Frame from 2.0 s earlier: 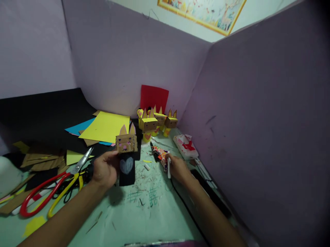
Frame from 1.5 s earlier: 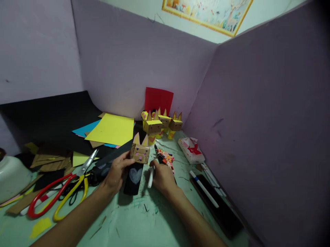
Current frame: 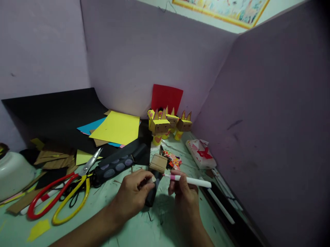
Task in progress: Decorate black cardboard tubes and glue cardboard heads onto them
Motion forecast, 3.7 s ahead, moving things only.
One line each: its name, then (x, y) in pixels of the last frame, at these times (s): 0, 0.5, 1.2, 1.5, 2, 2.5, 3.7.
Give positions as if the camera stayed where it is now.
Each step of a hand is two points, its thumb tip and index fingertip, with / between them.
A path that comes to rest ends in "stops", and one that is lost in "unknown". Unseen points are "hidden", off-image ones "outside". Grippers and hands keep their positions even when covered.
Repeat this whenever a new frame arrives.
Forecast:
black tube figure with cardboard head: (156, 175) (156, 175) (156, 175) (156, 175) (156, 175) (156, 175) (159, 163)
white marker with pink band: (190, 180) (178, 184) (176, 185) (187, 163) stops
white marker with blue band: (219, 202) (219, 202) (219, 202) (215, 197) (211, 189) (220, 173) (227, 189)
left hand: (153, 182)/(154, 184) (157, 187)/(161, 192) (155, 188)/(161, 185) (147, 173)/(149, 164) (148, 178)/(150, 169) (147, 177)/(149, 172) (157, 184)/(156, 163)
right hand: (178, 175)/(168, 174) (166, 179)/(163, 186) (165, 182)/(163, 186) (188, 172)/(179, 158) (218, 200)/(218, 202) (228, 177)/(226, 179) (155, 180)/(154, 167)

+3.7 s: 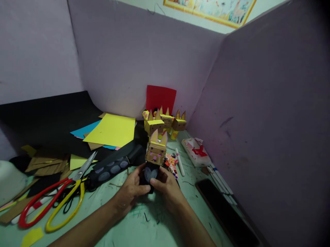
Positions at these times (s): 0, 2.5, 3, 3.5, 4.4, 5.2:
black tube figure with cardboard head: (154, 163) (162, 182) (164, 178) (162, 179) (158, 176) (169, 174)
black tube with gray dots: (109, 171) (109, 171) (118, 166) (131, 164) (138, 178) (129, 162)
left hand: (151, 185)/(151, 163) (141, 164)/(140, 153) (117, 172)/(116, 162) (120, 175)/(133, 156) (124, 191)/(138, 178) (121, 173)/(130, 162)
right hand: (149, 181)/(149, 168) (174, 169)/(165, 162) (175, 167)/(168, 162) (170, 174)/(166, 159) (156, 190)/(165, 161) (181, 166)/(167, 159)

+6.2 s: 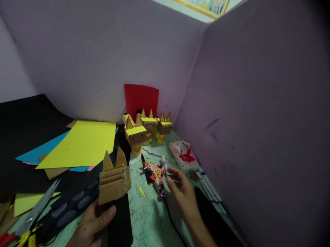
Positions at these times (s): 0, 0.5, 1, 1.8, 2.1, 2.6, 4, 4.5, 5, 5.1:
black tube figure with cardboard head: (115, 200) (117, 199) (119, 197) (114, 191) (117, 192) (117, 193) (118, 193) (116, 192) (119, 192) (120, 193)
floral hot glue gun: (155, 174) (155, 171) (156, 163) (155, 181) (155, 190) (154, 191) hidden (153, 193) (148, 200) (148, 200)
right hand: (166, 177)/(166, 170) (157, 182)/(158, 179) (154, 175)/(156, 175) unknown

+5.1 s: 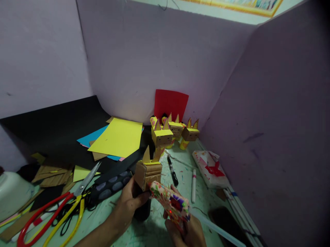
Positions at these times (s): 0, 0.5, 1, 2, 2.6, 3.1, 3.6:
black tube figure with cardboard head: (146, 187) (144, 184) (143, 184) (146, 186) (146, 187) (153, 191) (157, 192)
floral hot glue gun: (172, 202) (172, 200) hidden hidden (178, 196) (205, 187) (204, 187)
left hand: (150, 191)/(148, 170) (149, 190)/(145, 167) (148, 187)/(147, 170) (152, 189)/(148, 167) (150, 191)/(149, 169) (156, 195)/(157, 179) (156, 193)/(150, 176)

